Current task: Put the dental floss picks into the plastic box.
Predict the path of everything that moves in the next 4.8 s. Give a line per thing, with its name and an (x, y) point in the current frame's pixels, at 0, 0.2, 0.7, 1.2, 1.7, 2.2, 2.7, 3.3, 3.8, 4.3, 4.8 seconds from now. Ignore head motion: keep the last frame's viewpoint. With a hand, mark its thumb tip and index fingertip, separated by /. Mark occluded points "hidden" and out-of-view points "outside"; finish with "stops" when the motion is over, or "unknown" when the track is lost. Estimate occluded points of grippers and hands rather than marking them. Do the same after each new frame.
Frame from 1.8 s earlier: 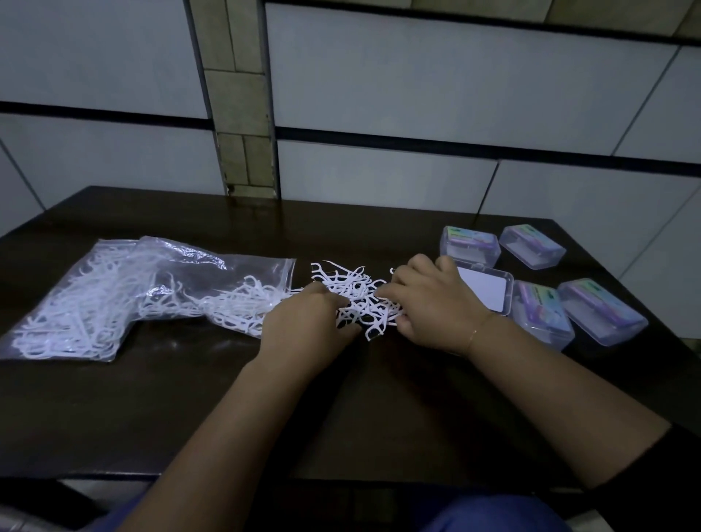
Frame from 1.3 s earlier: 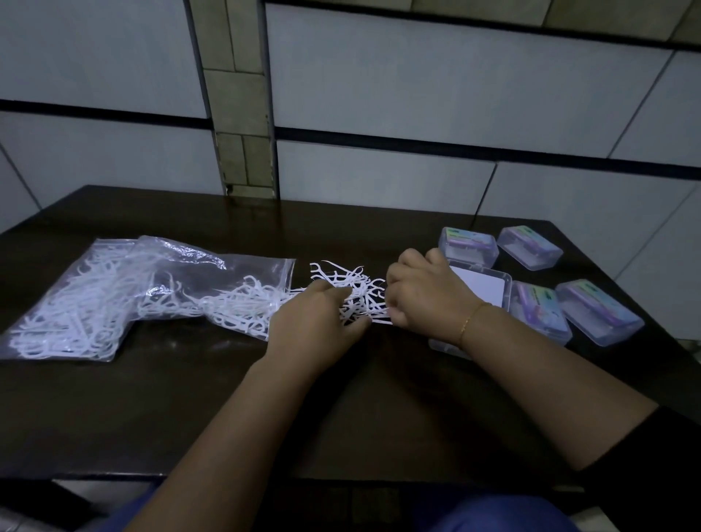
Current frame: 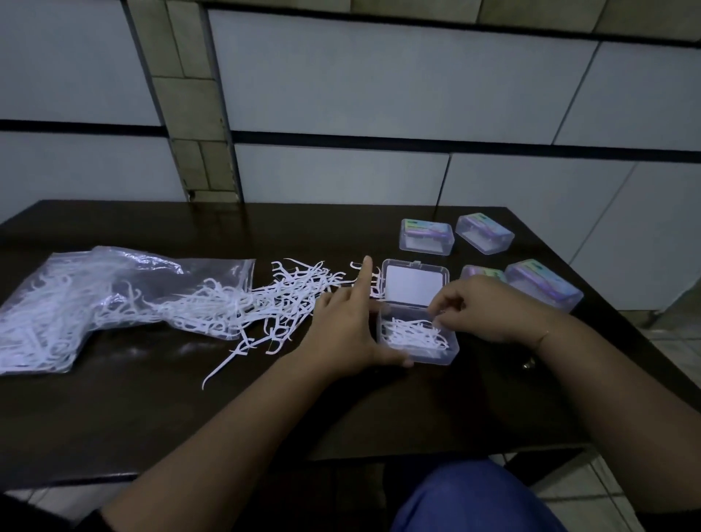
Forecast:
open clear plastic box: (416, 313) (372, 341) (154, 366) (173, 360) (240, 336) (238, 336) (240, 335) (246, 333) (300, 330) stops
bunch of white floss picks: hidden hidden hidden hidden hidden (337, 300) (349, 301) (343, 293) (356, 252) (312, 345) (302, 352)
left hand: (416, 357)/(366, 249) (375, 394)/(314, 276) (155, 454)/(73, 314) (174, 442)/(128, 323) (246, 394)/(195, 297) (246, 400)/(183, 300) (230, 397)/(201, 334) (243, 392)/(221, 328) (295, 382)/(281, 324) (298, 384)/(285, 327) (290, 388)/(272, 323)
right hand: (431, 318)/(422, 315) (401, 324)/(392, 325) (284, 337)/(272, 327) (262, 351)/(266, 354) (340, 315)/(320, 282) (328, 307)/(322, 294) (335, 310)/(325, 279) (333, 292)/(336, 295) (362, 260)/(363, 270) (313, 340)/(327, 351) (345, 293)/(344, 282)

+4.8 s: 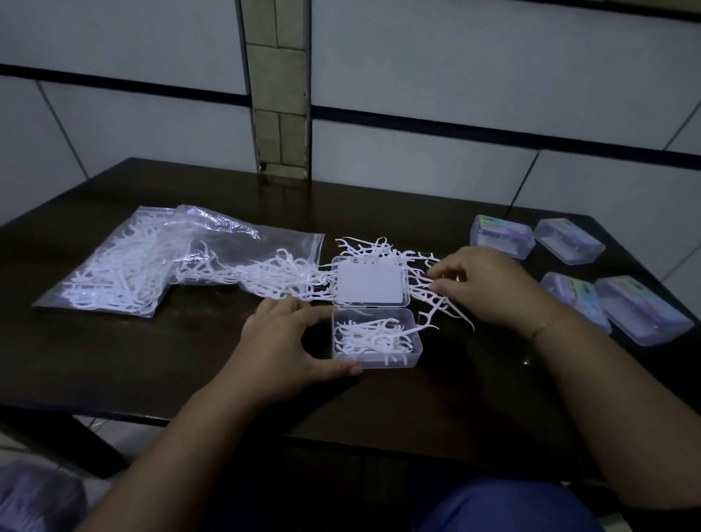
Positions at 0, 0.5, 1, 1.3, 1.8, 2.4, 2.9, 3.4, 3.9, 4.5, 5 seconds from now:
bunch of white floss picks: hidden (432, 289) (431, 294) (439, 288) (446, 267) (369, 310) (368, 327) hidden hidden hidden hidden
left hand: (363, 368)/(344, 301) (361, 371)/(341, 300) (355, 370)/(345, 302) (357, 371)/(344, 300) (361, 366)/(346, 301) (358, 364)/(344, 299) (351, 358)/(317, 265) (337, 301)/(349, 292) (346, 303)/(343, 302) (370, 319)/(368, 287) (367, 340)/(362, 274)
right hand: (423, 281)/(420, 270) (422, 296)/(436, 296) (429, 293)/(429, 280) (434, 286)/(437, 281) (439, 268)/(436, 270) (361, 305)/(356, 312) (406, 309)/(394, 292) (381, 308)/(371, 304) (381, 309)/(386, 323) (382, 307)/(375, 312) (421, 290)/(410, 265)

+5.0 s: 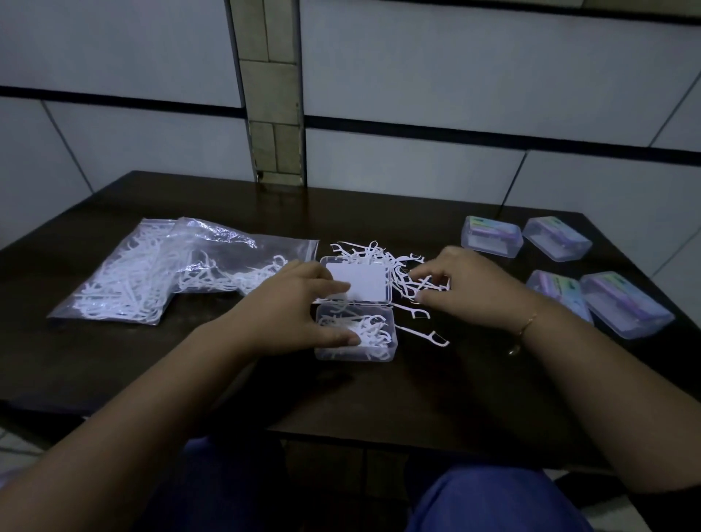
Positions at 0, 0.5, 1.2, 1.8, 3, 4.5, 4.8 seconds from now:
bunch of white floss picks: (422, 307) (423, 300) (441, 293) (425, 287) (345, 319) (357, 329) hidden
left hand: (358, 341)/(353, 279) (354, 369)/(325, 263) (348, 365)/(320, 289) (353, 361)/(330, 291) (356, 365)/(333, 304) (350, 361)/(327, 301) (351, 360)/(321, 283)
right hand: (409, 292)/(400, 268) (405, 316)/(422, 260) (430, 290)/(431, 277) (423, 285)/(431, 285) (339, 299)/(337, 308) (416, 276)/(432, 285) (432, 284)/(444, 287)

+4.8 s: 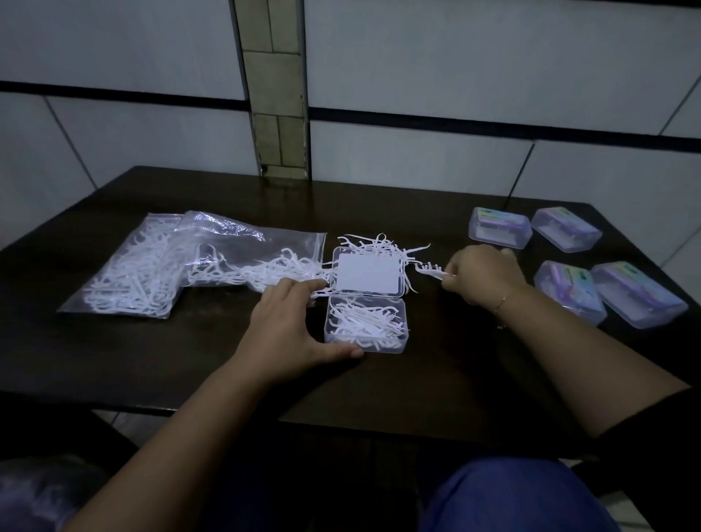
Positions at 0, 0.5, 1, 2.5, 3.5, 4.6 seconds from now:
open clear plastic box: (368, 299) (383, 299) (410, 301) (413, 299) (421, 303) (449, 316)
bunch of white floss picks: (434, 271) (465, 242) (417, 316) (412, 317) (419, 326) (446, 340)
left hand: (362, 351)/(330, 275) (384, 343)/(352, 285) (408, 349)/(375, 275) (426, 345)/(411, 280) (422, 348)/(393, 268) (378, 303)/(342, 257)
right hand: (440, 276)/(453, 279) (459, 242)/(456, 249) (419, 310)/(423, 319) (418, 294)/(395, 293) (430, 314)/(428, 313) (377, 278)/(363, 235)

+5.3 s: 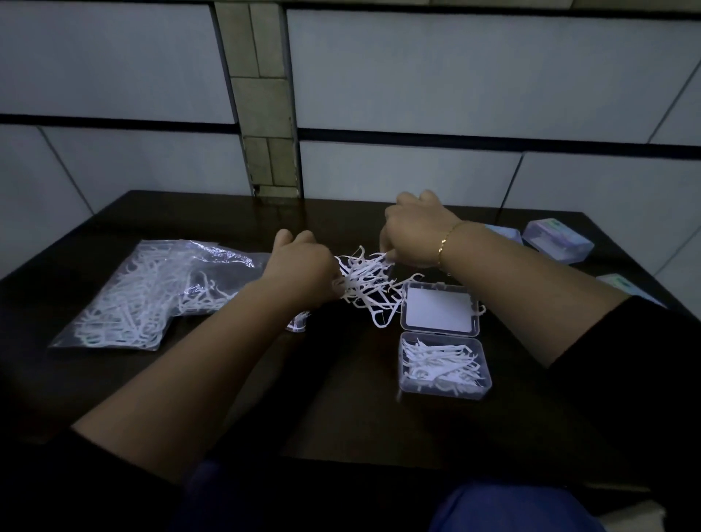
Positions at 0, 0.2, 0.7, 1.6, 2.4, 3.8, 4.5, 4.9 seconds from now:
bunch of white floss picks: (379, 263) (400, 243) (471, 253) (456, 350) (465, 352) (445, 360) (467, 360) (476, 333)
bunch of white floss picks: (348, 281) (354, 270) (373, 244) (389, 265) (385, 269) (384, 274) stops
left hand: (349, 277)/(334, 278) (354, 263)/(339, 265) (371, 249)/(357, 260) (389, 267)/(368, 277) (384, 274)/(364, 286) stops
right hand: (377, 250)/(380, 244) (403, 230)/(403, 224) (460, 244)/(458, 248) (451, 338)/(436, 326) (494, 355)/(494, 363) (442, 345)/(435, 336) (468, 362)/(453, 351) (476, 307)/(468, 303)

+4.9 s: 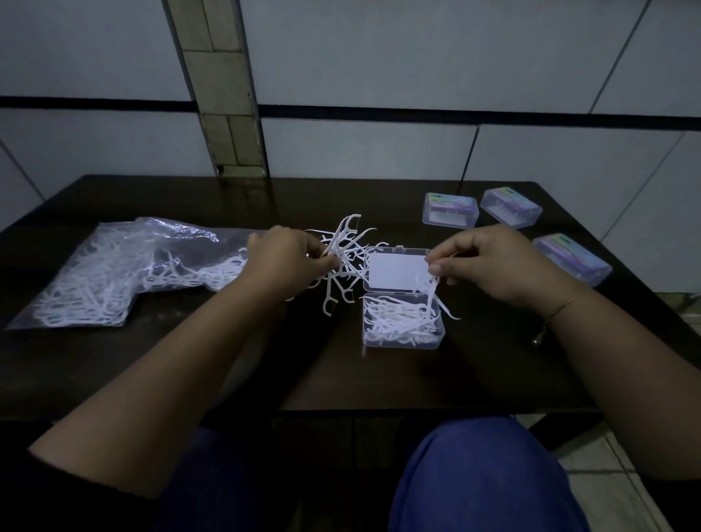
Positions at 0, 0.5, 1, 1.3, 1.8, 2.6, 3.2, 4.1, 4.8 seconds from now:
bunch of white floss picks: (429, 287) (402, 311) (406, 304) (401, 311) (396, 307) (403, 315) (397, 324) stops
right hand: (428, 263)/(420, 260) (397, 300)/(425, 306) (406, 287)/(401, 286) (405, 298)/(401, 307) (396, 294)/(385, 282) (417, 311)/(414, 313) (409, 298)/(409, 297) (379, 294)/(350, 272) (374, 240)/(383, 257)

